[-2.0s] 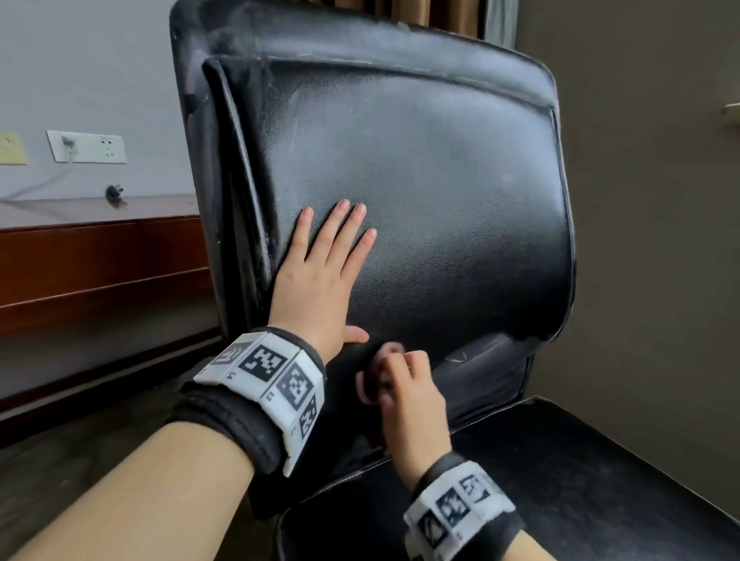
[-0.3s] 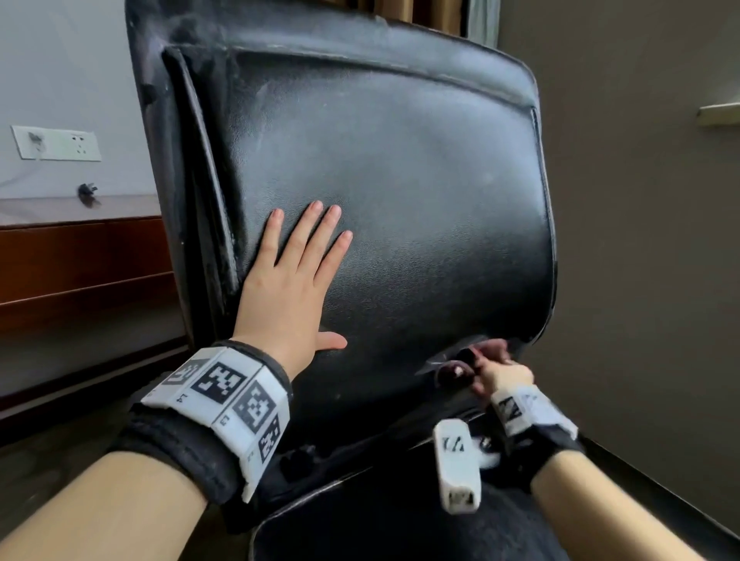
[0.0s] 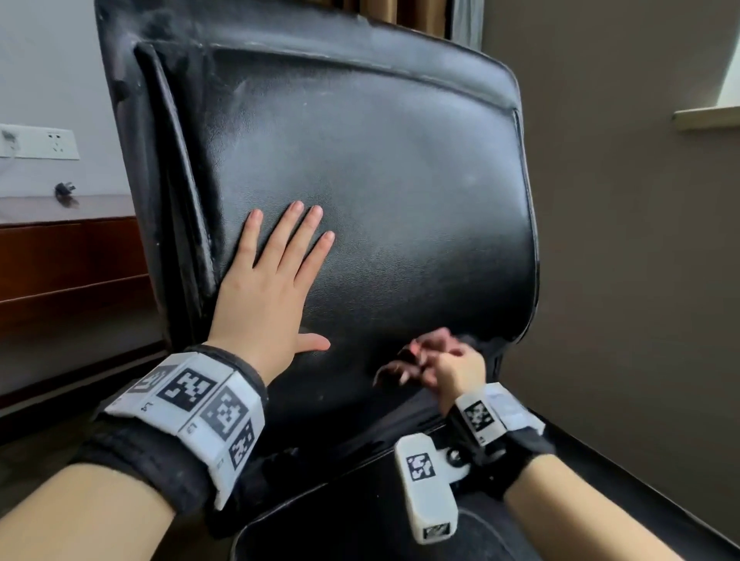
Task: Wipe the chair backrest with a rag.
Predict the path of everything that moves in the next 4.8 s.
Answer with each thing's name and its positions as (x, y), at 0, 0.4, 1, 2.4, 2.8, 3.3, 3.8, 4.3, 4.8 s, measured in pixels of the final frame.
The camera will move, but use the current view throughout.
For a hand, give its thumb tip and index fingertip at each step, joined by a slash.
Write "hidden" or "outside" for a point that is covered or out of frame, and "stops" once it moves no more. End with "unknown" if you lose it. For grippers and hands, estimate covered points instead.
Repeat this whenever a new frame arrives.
pinkish-brown rag: (423, 354) (415, 400) (450, 380) (482, 360) (481, 342) (432, 387) (302, 491) (191, 539) (233, 517)
left hand: (340, 333)/(327, 219) (341, 334)/(324, 219) (341, 333)/(326, 219) (345, 331)/(324, 217) (347, 333)/(327, 216) (346, 335)/(328, 223) (264, 425)/(291, 347) (252, 436)/(281, 365) (252, 437)/(281, 365)
right hand: (414, 356)/(423, 350) (414, 401)/(424, 394) (452, 384)/(444, 372) (474, 366)/(476, 351) (473, 380)/(471, 349) (432, 387)/(436, 375) (279, 517)/(282, 503) (190, 549)/(186, 541) (249, 518)/(234, 511)

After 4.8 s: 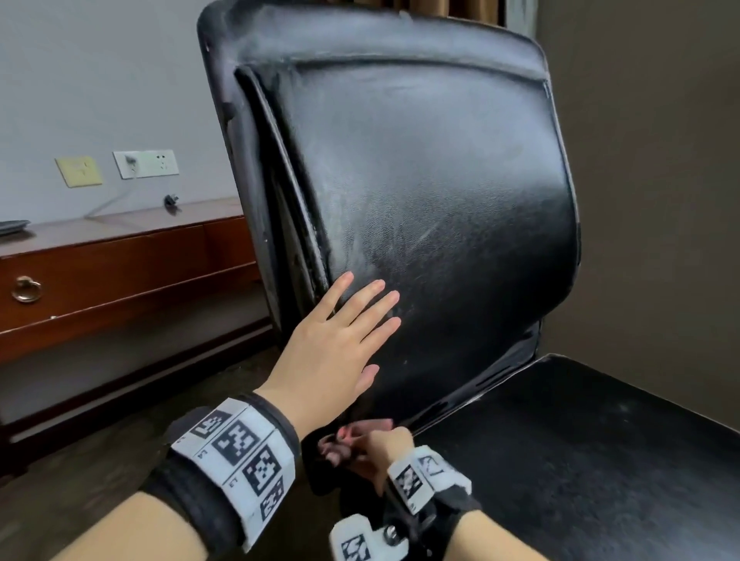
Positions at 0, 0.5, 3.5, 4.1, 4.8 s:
pinkish-brown rag: (350, 440) (506, 366) hidden (352, 112) (214, 48)
black leather swivel chair: (416, 249) (416, 249) (367, 75) outside outside
left hand: (369, 371)/(385, 318) (388, 361)/(416, 295) (220, 11)/outside outside outside
right hand: (361, 441)/(350, 435) (505, 380)/(508, 364) unknown

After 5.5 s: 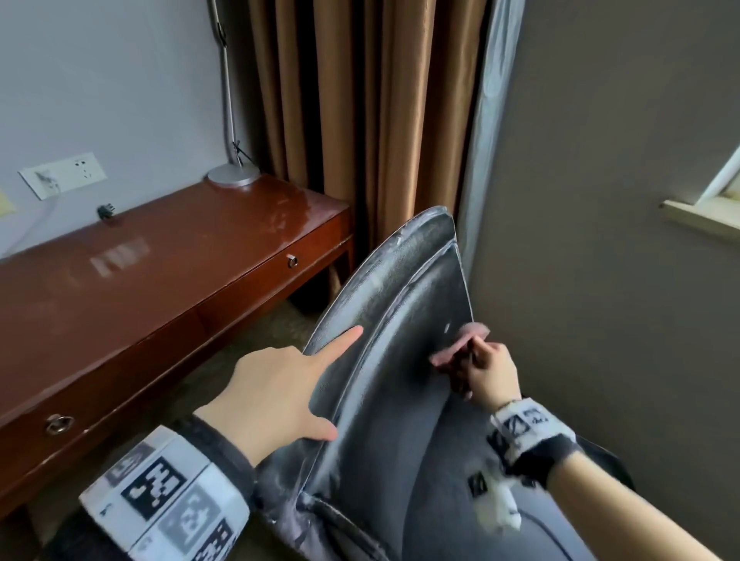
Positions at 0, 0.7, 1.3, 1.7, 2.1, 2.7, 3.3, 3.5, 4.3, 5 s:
pinkish-brown rag: (459, 349) (450, 317) (389, 258) (372, 245) (412, 207) (361, 401) outside hidden outside hidden
black leather swivel chair: (391, 387) (381, 380) (381, 380) (381, 380) (381, 380) (384, 431) outside outside outside outside
left hand: (345, 421)/(364, 316) (343, 415)/(356, 311) (343, 426)/(355, 319) (343, 450)/(354, 335) (341, 445)/(351, 335) (355, 495)/(353, 371) outside outside outside unknown
right hand: (464, 361)/(462, 359) (442, 330)/(433, 330) (391, 294)/(370, 261) (376, 249)/(362, 228) (410, 220)/(408, 211) (368, 420)/(349, 372) outside unknown

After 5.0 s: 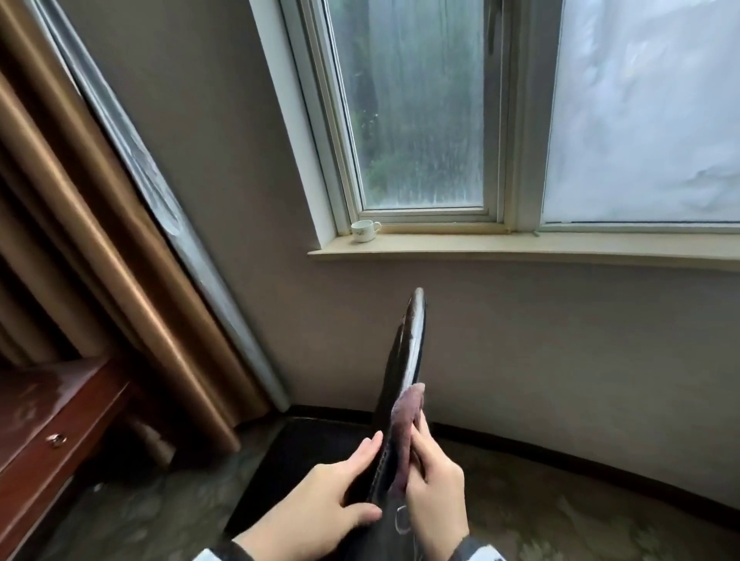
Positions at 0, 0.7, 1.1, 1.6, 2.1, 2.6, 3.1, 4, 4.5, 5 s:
pinkish-brown rag: (405, 430) (420, 417) (421, 426) (385, 521) (391, 539) (403, 411) (401, 444) (393, 483) outside outside
black leather swivel chair: (395, 463) (415, 488) (423, 503) (411, 492) stops
left hand: (382, 506)/(387, 419) (403, 451)/(386, 419) (405, 458)/(395, 424) (391, 522)/(385, 479) (415, 554)/(376, 504) (384, 557)/(402, 534) outside/(398, 548) outside outside outside
right hand: (391, 441)/(393, 400) (439, 427)/(404, 413) (444, 430)/(410, 419) (388, 534)/(379, 529) outside/(372, 560) (402, 431)/(389, 410) (399, 469)/(387, 451) (394, 504)/(381, 491) outside outside

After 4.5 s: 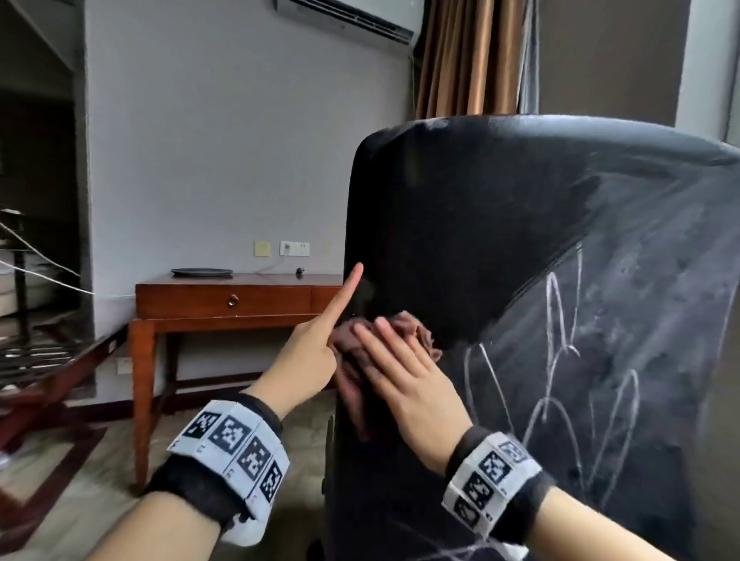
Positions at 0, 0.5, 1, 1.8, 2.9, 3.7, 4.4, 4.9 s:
pinkish-brown rag: (376, 353) (362, 373) (354, 405) (382, 401) (460, 393) outside (367, 529) (414, 542)
left hand: (331, 340)/(368, 263) (330, 353)/(332, 266) (323, 416)/(326, 339) (349, 517)/(333, 411) (337, 506)/(349, 416) (314, 509)/(351, 417) (335, 509)/(349, 420) outside/(342, 470)
right hand: (373, 380)/(358, 345) (343, 399)/(329, 372) (339, 446)/(325, 422) (378, 427)/(365, 392) (448, 415)/(441, 388) outside outside/(345, 524) outside/(393, 537)

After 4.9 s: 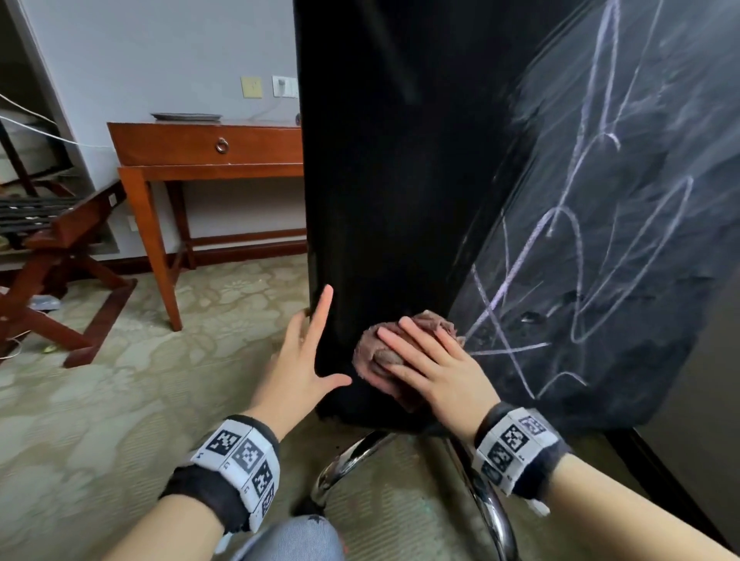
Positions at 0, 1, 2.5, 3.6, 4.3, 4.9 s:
pinkish-brown rag: (401, 353) (438, 367) (449, 244) outside outside outside
left hand: (354, 375)/(326, 287) (381, 358)/(403, 266) (393, 230)/(412, 68) (511, 71)/outside (507, 64)/outside (591, 60)/outside
right hand: (411, 378)/(381, 348) (443, 391)/(420, 356) (451, 261)/(423, 240) outside outside outside

